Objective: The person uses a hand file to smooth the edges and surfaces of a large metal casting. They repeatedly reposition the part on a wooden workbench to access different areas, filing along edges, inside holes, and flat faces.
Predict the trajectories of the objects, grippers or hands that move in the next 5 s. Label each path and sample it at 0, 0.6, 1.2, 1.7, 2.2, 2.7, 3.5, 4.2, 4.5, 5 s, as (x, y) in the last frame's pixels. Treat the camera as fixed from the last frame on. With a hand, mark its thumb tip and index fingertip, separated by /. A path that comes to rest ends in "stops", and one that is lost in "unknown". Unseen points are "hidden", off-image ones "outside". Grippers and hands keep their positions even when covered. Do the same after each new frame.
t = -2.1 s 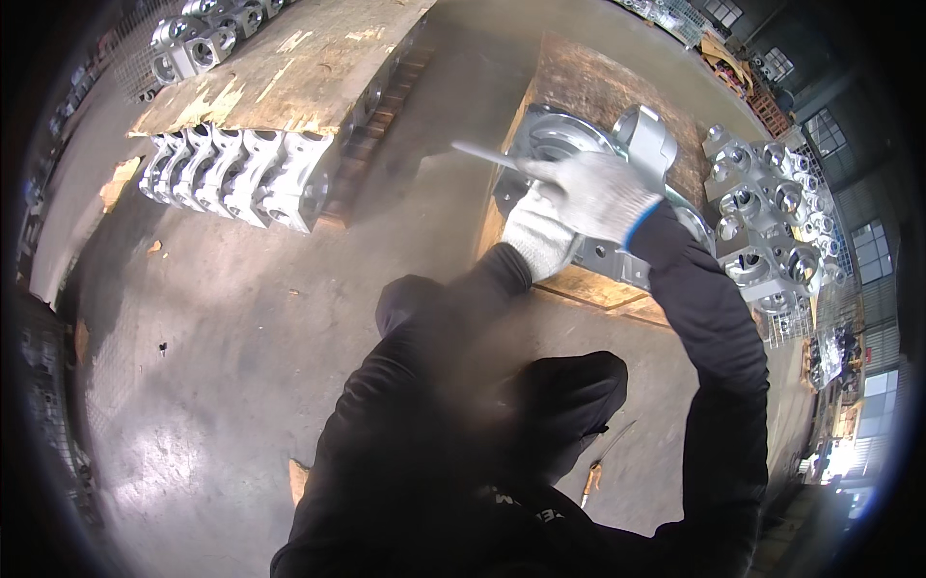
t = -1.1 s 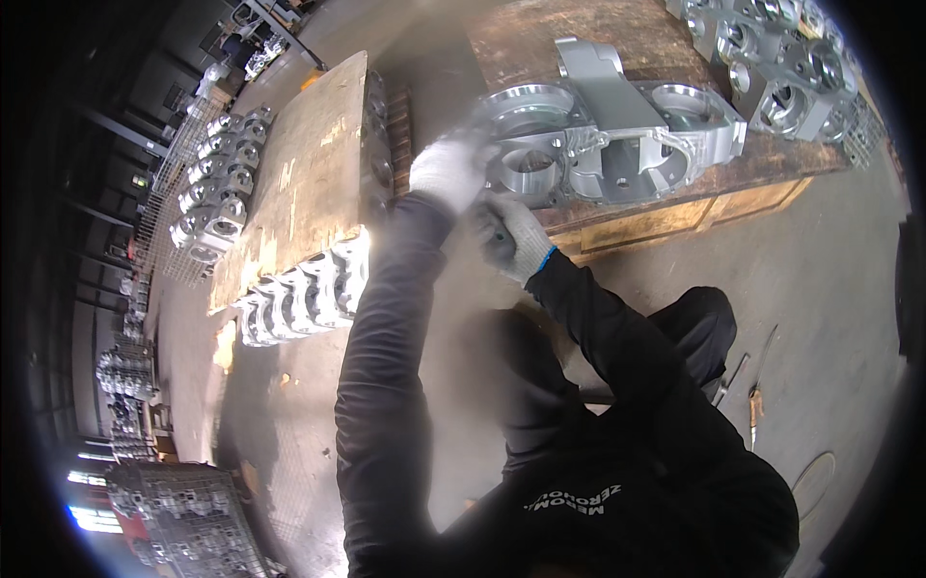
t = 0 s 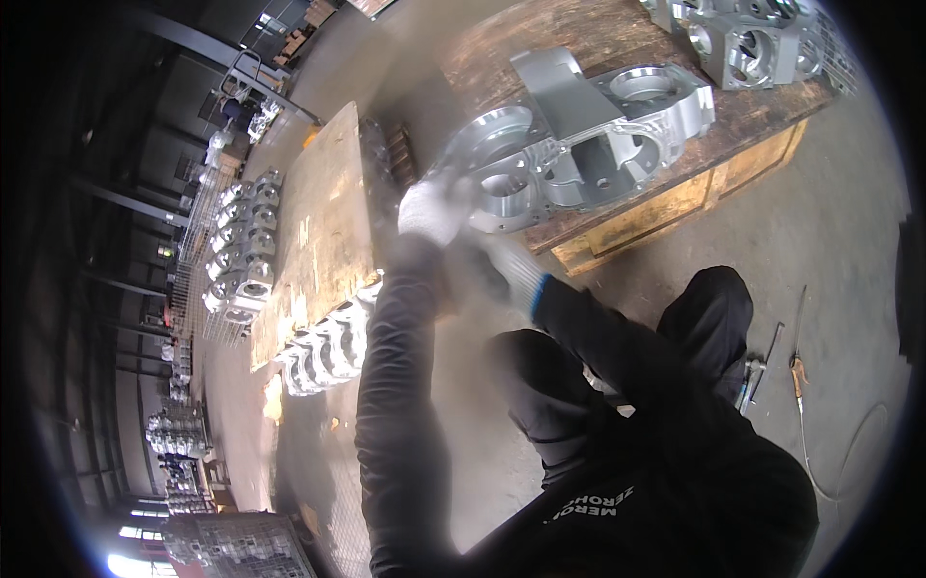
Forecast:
hand file with teal handle: (466, 228) (710, 232) (705, 112) (705, 119) (628, 215) (634, 215) (596, 194) (595, 192) (609, 205) (584, 179)
left hand: (465, 183)/(455, 169) (458, 178)/(445, 168) (481, 167)/(473, 161) (468, 180)/(462, 158) (560, 201)/(544, 193) (637, 203)/(652, 216) (559, 298)/(462, 179) (578, 331)/(567, 220) (578, 341)/(578, 247) (614, 296)/(634, 155)
right hand: (468, 229)/(457, 246) (700, 261)/(703, 229) (702, 142)/(709, 118) (698, 144)/(698, 130) (660, 263)/(652, 230) (658, 240)/(648, 219) (604, 212)/(599, 191) (606, 216)/(597, 194) (602, 220)/(592, 207) (590, 220)/(587, 195)

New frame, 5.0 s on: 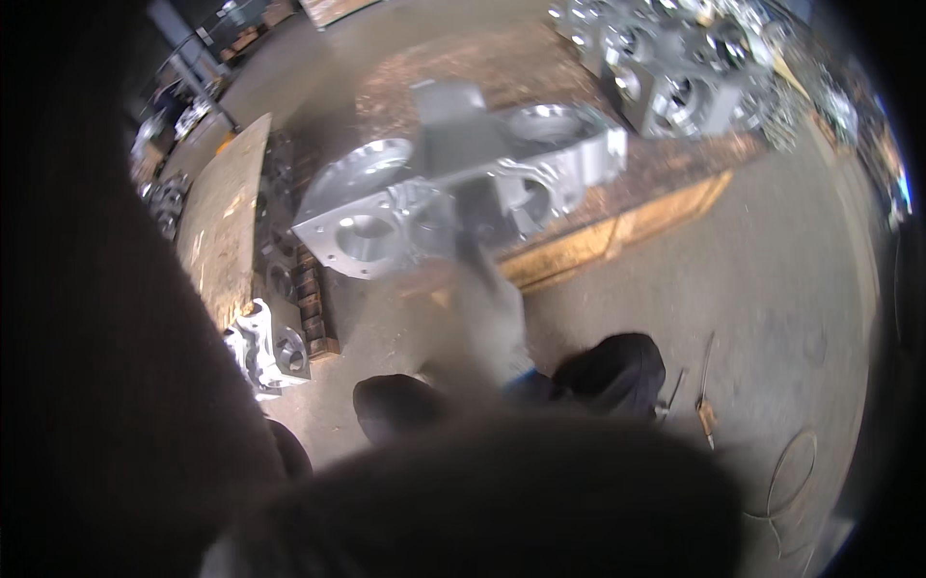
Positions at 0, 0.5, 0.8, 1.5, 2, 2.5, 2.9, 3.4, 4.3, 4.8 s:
hand file with teal handle: (463, 224) (449, 191) (454, 194) (504, 184) (524, 238) (617, 238) (597, 228) (562, 224) (552, 204) (553, 223)
large silver metal casting: (460, 176) (490, 174) (475, 178) (453, 177) (456, 173) (471, 172) (472, 175) (468, 186) (455, 175) (451, 171)
left hand: (366, 436)/(225, 255) (374, 160)/(369, 168) (375, 157)/(366, 164) (401, 161)/(399, 167) (411, 186)/(407, 181) (435, 175)/(418, 173) (433, 187)/(420, 187) (434, 179)/(414, 161) (442, 186)/(417, 172) (435, 185)/(404, 183)
right hand: (463, 270)/(466, 241) (447, 221)/(446, 212) (454, 209)/(441, 206) (518, 211)/(510, 197) (557, 277)/(535, 250) (631, 298)/(640, 256) (618, 281)/(630, 248) (572, 256)/(574, 230) (545, 235)/(556, 195) (538, 243)/(547, 205)

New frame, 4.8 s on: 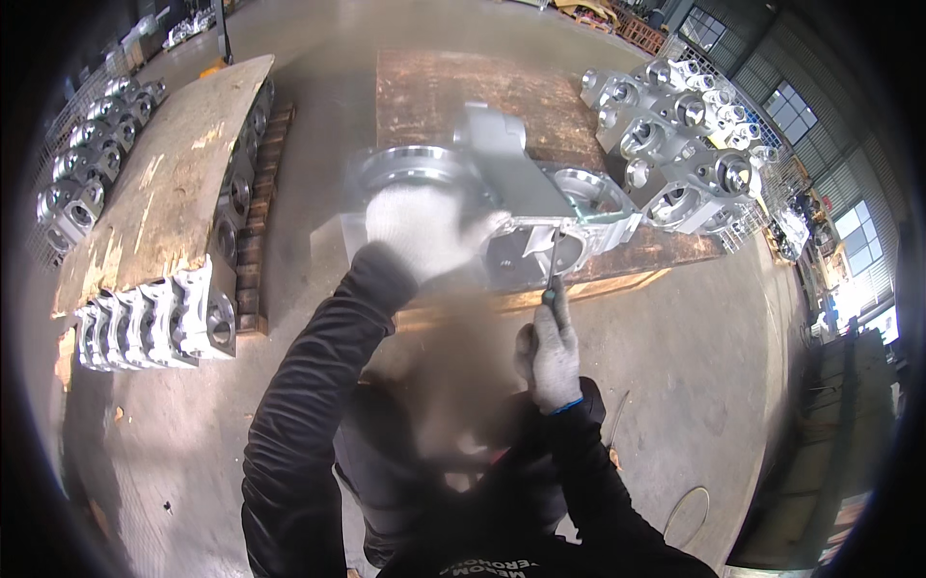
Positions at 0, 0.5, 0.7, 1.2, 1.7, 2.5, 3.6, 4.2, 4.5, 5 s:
hand file with teal handle: (553, 275) (551, 260) (549, 256) (542, 272) (545, 269) (569, 285) (561, 263) (566, 263) (573, 260) (569, 254)
left hand: (503, 217)/(456, 198) (493, 216)/(448, 210) (491, 218)/(446, 212) (490, 216)/(449, 204) (481, 215)/(456, 190) (583, 306)/(577, 276) (534, 236)/(505, 182) (495, 210)/(458, 203) (499, 214)/(459, 211) (497, 212)/(462, 198)
right hand: (536, 288)/(550, 256) (544, 287)/(544, 267) (540, 294)/(544, 269) (531, 307)/(542, 278) (537, 301)/(539, 277) (582, 302)/(579, 303) (568, 282)/(562, 283) (574, 267)/(571, 276) (577, 264)/(570, 273) (576, 280)/(565, 287)

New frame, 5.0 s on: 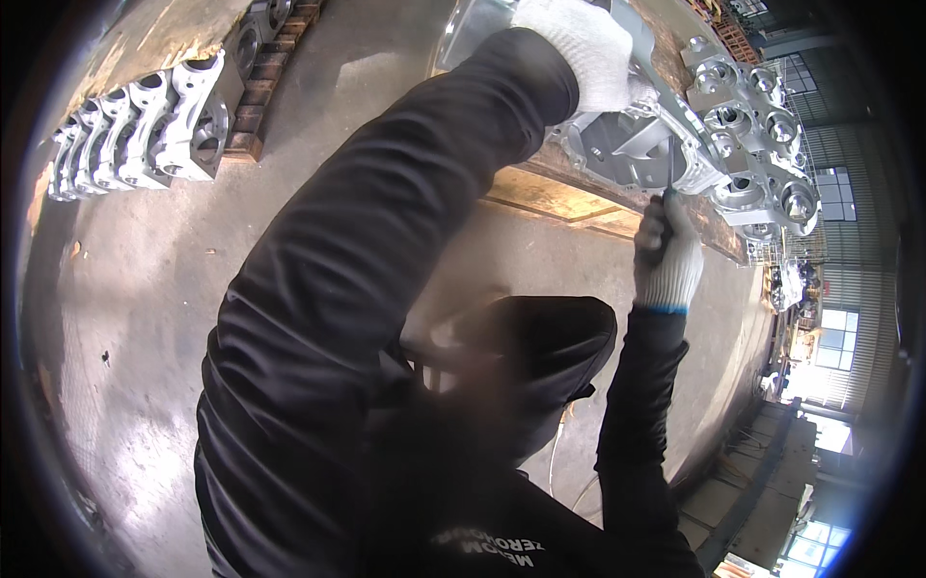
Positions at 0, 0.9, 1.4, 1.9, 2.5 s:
hand file with teal handle: (670, 176) (659, 181) (655, 183) (635, 211) (535, 222)
large silver metal casting: (608, 94) (613, 99) (632, 97) (629, 107) (594, 98)
left hand: (639, 91)/(596, 60) (636, 93)/(602, 48) (637, 97)/(603, 55) (612, 87)/(598, 49) (564, 35)/(521, 15)
right hand: (666, 205)/(650, 206) (646, 201)/(634, 204) (652, 199)/(637, 199) (632, 216)/(619, 209) (519, 254)/(520, 210)

